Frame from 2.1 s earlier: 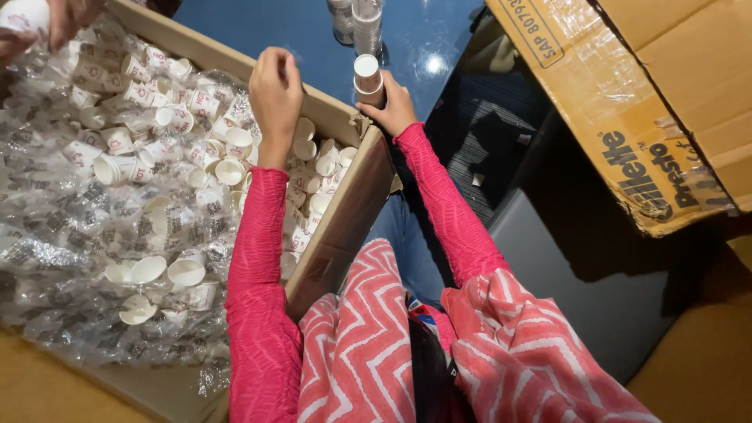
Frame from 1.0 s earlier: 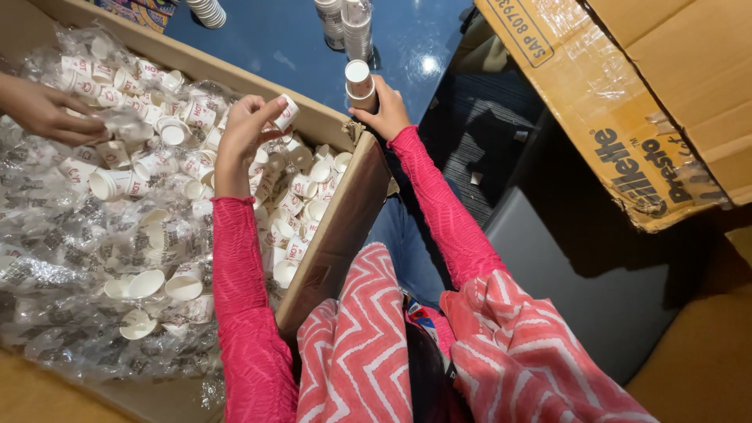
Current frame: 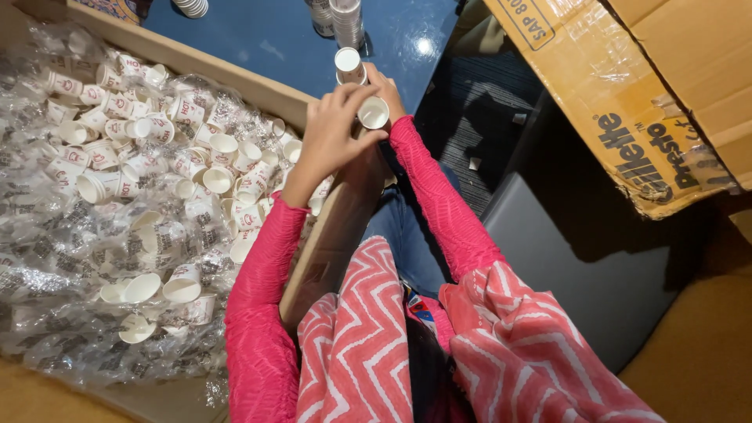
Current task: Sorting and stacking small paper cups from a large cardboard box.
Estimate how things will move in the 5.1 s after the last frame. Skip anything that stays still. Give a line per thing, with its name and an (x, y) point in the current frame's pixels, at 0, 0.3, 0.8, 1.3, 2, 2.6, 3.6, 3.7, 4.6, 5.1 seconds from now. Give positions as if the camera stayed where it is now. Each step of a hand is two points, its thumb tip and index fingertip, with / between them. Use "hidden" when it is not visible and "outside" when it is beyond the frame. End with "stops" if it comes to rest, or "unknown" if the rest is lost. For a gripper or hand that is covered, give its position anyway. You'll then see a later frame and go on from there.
small white paper cup: (372, 114) (361, 106) (332, 115) (338, 98) (343, 69) hidden hidden hidden hidden hidden
small white paper cup: hidden hidden hidden hidden hidden (261, 107) (342, 69) (343, 66) (336, 78) (336, 78)
small white paper cup: hidden hidden hidden hidden hidden hidden hidden hidden (303, 171) (280, 118)
left hand: (379, 125)/(373, 87) (376, 110)/(356, 89) (345, 129)/(336, 98) (356, 104)/(312, 44) (270, 125)/(267, 122) (248, 107)/(246, 106) (274, 113)/(270, 100) (270, 113)/(261, 106) (274, 156)/(273, 153) (242, 142)/(215, 118)
right hand: (343, 96)/(353, 67) (350, 89)/(355, 67) (342, 105)/(352, 70) (332, 124)/(326, 73) (332, 90)/(337, 55) (370, 88)/(365, 75) (338, 85)/(326, 57) (338, 85)/(326, 57) (312, 157)/(300, 148) (282, 142)/(273, 102)

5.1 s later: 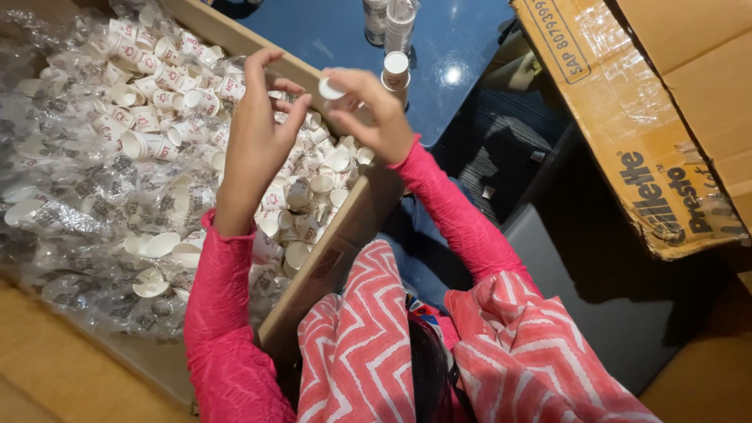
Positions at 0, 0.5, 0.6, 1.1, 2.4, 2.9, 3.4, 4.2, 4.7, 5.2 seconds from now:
stack of upside-down paper cups: (396, 79) (396, 79) (396, 79) (314, 44) (392, 53) (419, 83) (424, 84) (407, 69) stops
small white paper cup: (336, 92) (328, 63) (328, 63) hidden (369, 68) (411, 32) (424, 64) (409, 53) stops
small white paper cup: hidden hidden hidden hidden hidden hidden hidden hidden (293, 179) (383, 112)
left hand: (305, 103)/(285, 75) (312, 177)/(297, 155) (314, 176)/(298, 154) (321, 175)/(306, 142) (366, 76)/(354, 61) (425, 45)/(408, 22) (434, 78)/(418, 48) (293, 191)/(294, 174) (303, 180)/(289, 152) (339, 210)/(330, 185)
right hand: (336, 113)/(337, 72) (387, 71)/(382, 57) (374, 69)/(373, 49) (323, 75)/(303, 41) (394, 80)/(391, 53) (410, 107)/(432, 73) (411, 104)/(430, 74) (403, 116)/(421, 83) (312, 194)/(294, 162) (365, 119)/(383, 88)

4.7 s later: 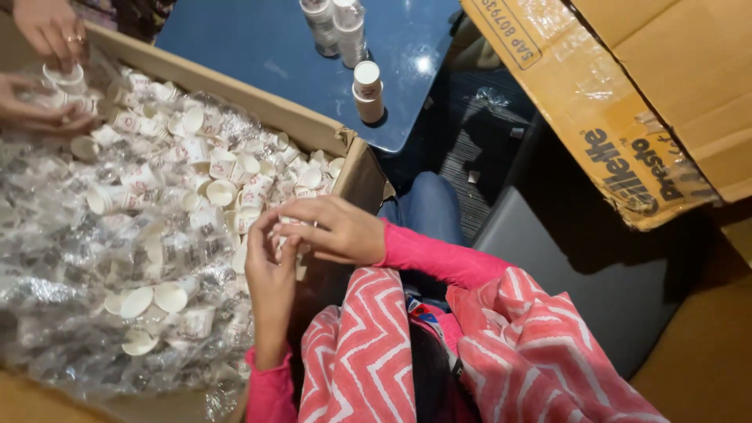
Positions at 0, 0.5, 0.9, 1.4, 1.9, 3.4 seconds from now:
small white paper cup: (288, 230) (364, 144) (465, 61) (476, 94) (445, 81) hidden
left hand: (297, 233)/(278, 207) (339, 254)/(325, 229) (392, 270)/(394, 230) (392, 265)/(404, 236) (398, 278)/(398, 235) (397, 269)/(392, 228)
right hand: (308, 244)/(284, 219) (347, 158)/(359, 126) (455, 72)/(473, 42) (446, 99)/(459, 75) (305, 209)/(288, 195) (406, 77)/(412, 75)

